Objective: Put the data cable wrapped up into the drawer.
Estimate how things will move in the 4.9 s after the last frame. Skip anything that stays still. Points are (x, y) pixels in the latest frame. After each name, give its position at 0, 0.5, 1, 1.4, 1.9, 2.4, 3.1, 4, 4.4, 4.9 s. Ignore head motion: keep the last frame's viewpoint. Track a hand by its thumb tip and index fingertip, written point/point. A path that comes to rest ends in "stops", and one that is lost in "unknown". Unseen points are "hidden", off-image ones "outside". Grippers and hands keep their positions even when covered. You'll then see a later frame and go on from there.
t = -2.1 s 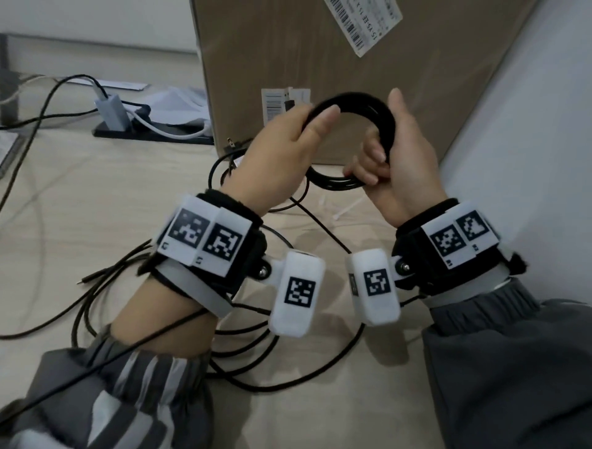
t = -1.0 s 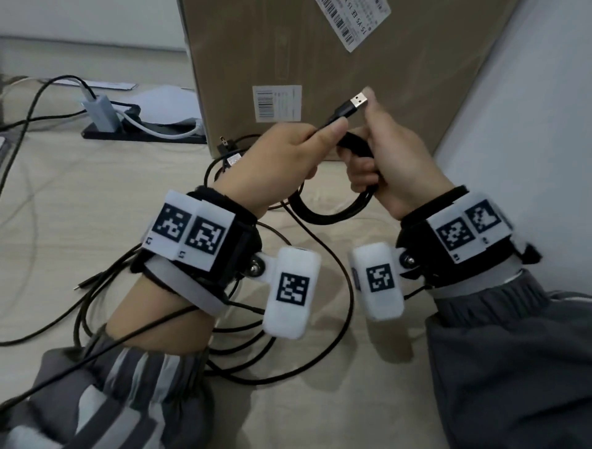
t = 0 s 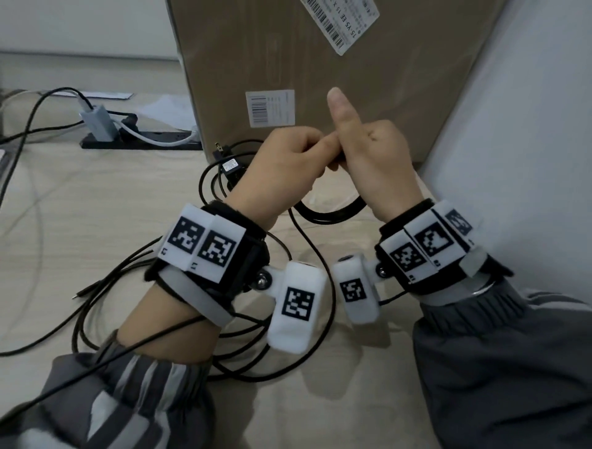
coiled black USB data cable: (330, 185) (328, 150) (344, 122) (331, 167) (321, 156) (327, 137) (315, 152) (329, 152) (324, 174) (346, 143)
left hand: (344, 131)/(336, 170) (327, 102)/(310, 147) (309, 74)/(312, 134) (346, 121)/(323, 160) (323, 108)/(307, 143) (313, 94)/(313, 129) (313, 96)/(299, 150) (337, 106)/(323, 143) (328, 119)/(315, 153) (327, 137)/(280, 110)
right hand: (331, 92)/(340, 169) (374, 67)/(337, 128) (388, 74)/(383, 133) (343, 94)/(353, 143) (357, 77)/(333, 145) (369, 83)/(369, 143) (343, 91)/(338, 146) (366, 96)/(366, 136) (344, 85)/(351, 151) (398, 90)/(373, 122)

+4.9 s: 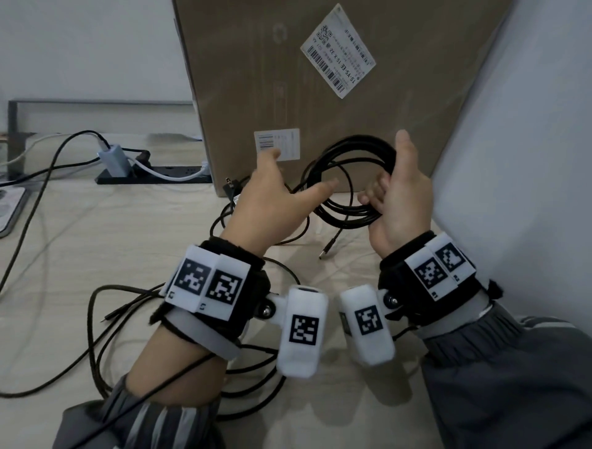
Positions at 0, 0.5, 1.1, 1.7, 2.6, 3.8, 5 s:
coiled black USB data cable: (352, 181) (345, 176) (334, 197) (351, 173) (341, 153) (378, 206) (490, 304)
left hand: (335, 178)/(289, 151) (331, 174)/(330, 167) (326, 158)/(320, 177) (322, 165)/(313, 161) (322, 161)/(330, 178) (341, 152)/(347, 183) unknown
right hand: (398, 134)/(377, 163) (400, 122)/(384, 178) (330, 158)/(330, 167) (375, 132)/(370, 158) (392, 136)/(370, 174) (346, 182)/(326, 193) (550, 191)/(514, 232)

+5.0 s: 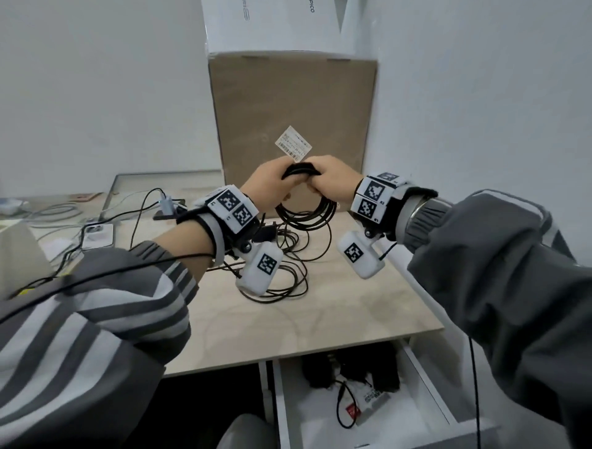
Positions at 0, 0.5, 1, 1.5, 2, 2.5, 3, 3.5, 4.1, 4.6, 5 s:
coiled black USB data cable: (306, 196) (304, 199) (319, 196) (322, 216) (320, 202) (320, 205) (317, 201) (316, 197) (319, 202) (310, 204) (307, 220)
left hand: (303, 173)/(298, 180) (303, 177)/(300, 187) (314, 186)/(310, 199) (324, 191)/(321, 196) (316, 184)/(313, 193) (321, 188)/(313, 196) (314, 176)/(307, 186) (296, 175)/(273, 176) (302, 174)/(309, 189) (303, 178)/(301, 195) (316, 194)/(312, 203)
right hand: (314, 180)/(305, 184) (309, 191)/(306, 186) (336, 149)/(333, 183) (308, 154)/(320, 195) (343, 151)/(339, 187) (323, 155)/(328, 189) (320, 143)/(321, 186) (315, 151)/(328, 187) (326, 158)/(331, 186) (327, 161)/(318, 199) (300, 174)/(308, 212)

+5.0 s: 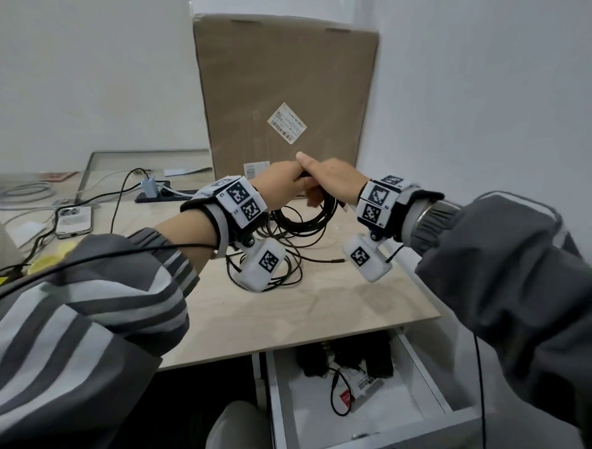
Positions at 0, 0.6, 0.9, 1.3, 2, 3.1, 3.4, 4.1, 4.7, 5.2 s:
coiled black USB data cable: (304, 205) (301, 199) (297, 198) (296, 183) (291, 187) (193, 202) (191, 198) (239, 191) (262, 190) (257, 187)
black power adapter with thin cord: hidden hidden hidden hidden hidden (250, 214) (252, 212) (350, 238) (352, 247) (271, 250)
left hand: (315, 176)/(310, 187) (294, 182)/(294, 190) (296, 174)/(290, 182) (296, 175)/(292, 182) (278, 150)/(274, 179) (176, 170)/(177, 196) (172, 167)/(175, 192) (224, 158)/(225, 182) (249, 159)/(251, 180) (242, 157)/(244, 178)
right hand: (298, 154)/(306, 197) (326, 163)/(323, 188) (318, 150)/(312, 196) (308, 139)/(309, 165) (312, 159)/(301, 195) (278, 227)/(285, 226) (282, 168)/(281, 181) (330, 191)/(334, 197) (337, 240)/(344, 227) (280, 254)/(275, 237)

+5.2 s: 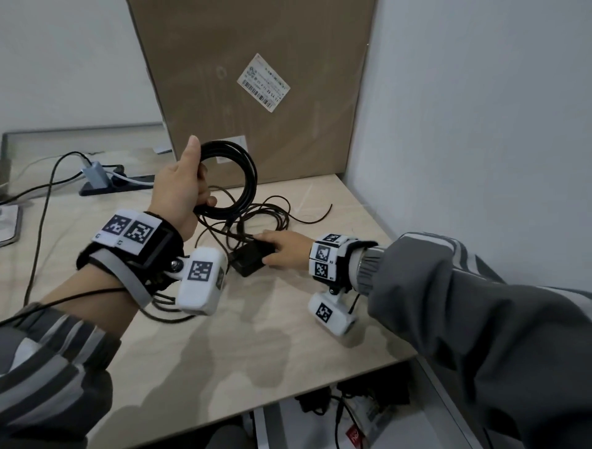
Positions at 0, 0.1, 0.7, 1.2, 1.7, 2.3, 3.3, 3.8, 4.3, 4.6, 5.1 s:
coiled black USB data cable: (223, 180) (228, 182) (270, 168) (264, 171) (257, 180) (264, 178) (289, 176) (286, 196) (269, 216) (278, 237) (285, 250)
white zip tie: hidden hidden hidden hidden hidden (330, 152) (302, 157) (301, 174) (296, 197) (308, 196) (306, 206)
left hand: (196, 136)/(202, 167) (200, 138)/(208, 167) (252, 133)/(257, 159) (246, 136)/(251, 164) (241, 144)/(245, 172) (241, 136)/(250, 168) (236, 122)/(276, 164) (256, 165)/(291, 184) (254, 172)/(275, 172) (279, 190)/(297, 187) (298, 198)/(306, 220)
right hand: (263, 260)/(256, 237) (271, 253)/(260, 239) (319, 205)/(317, 202) (324, 213)/(322, 212) (330, 220)/(332, 219) (327, 146)/(328, 147) (362, 162)/(347, 160) (344, 171)/(331, 171) (327, 177)/(318, 177) (306, 188)/(300, 179) (296, 188)/(293, 191)

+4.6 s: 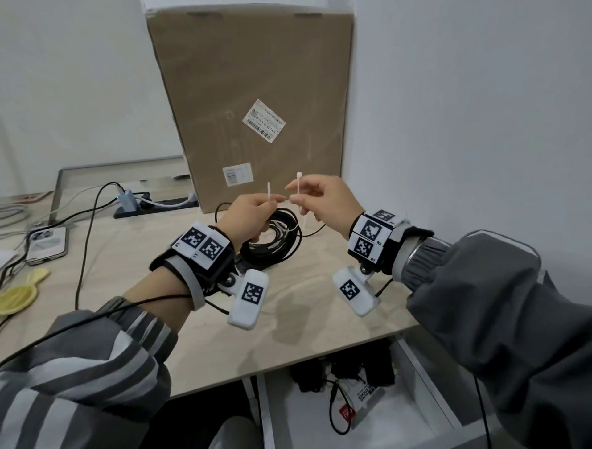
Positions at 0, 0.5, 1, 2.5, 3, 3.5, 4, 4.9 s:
coiled black USB data cable: (273, 237) (278, 245) (284, 242) (255, 217) (256, 202) (269, 216) (291, 234) (256, 200)
white zip tie: (294, 204) (292, 211) (293, 206) (319, 201) (299, 201) (298, 196) (299, 200) (298, 223)
left hand: (273, 200)/(286, 198) (286, 206)/(293, 222) (286, 196)/(292, 207) (236, 182)/(248, 189) (225, 175)/(228, 192) (249, 198)/(263, 214) (285, 197)/(273, 183) (235, 179)/(234, 194)
right hand: (291, 198)/(287, 191) (284, 197)/(282, 200) (291, 192)/(290, 195) (314, 189)/(302, 187) (269, 203)/(282, 201) (287, 205)/(288, 212) (296, 216)/(296, 223) (287, 225)/(288, 234)

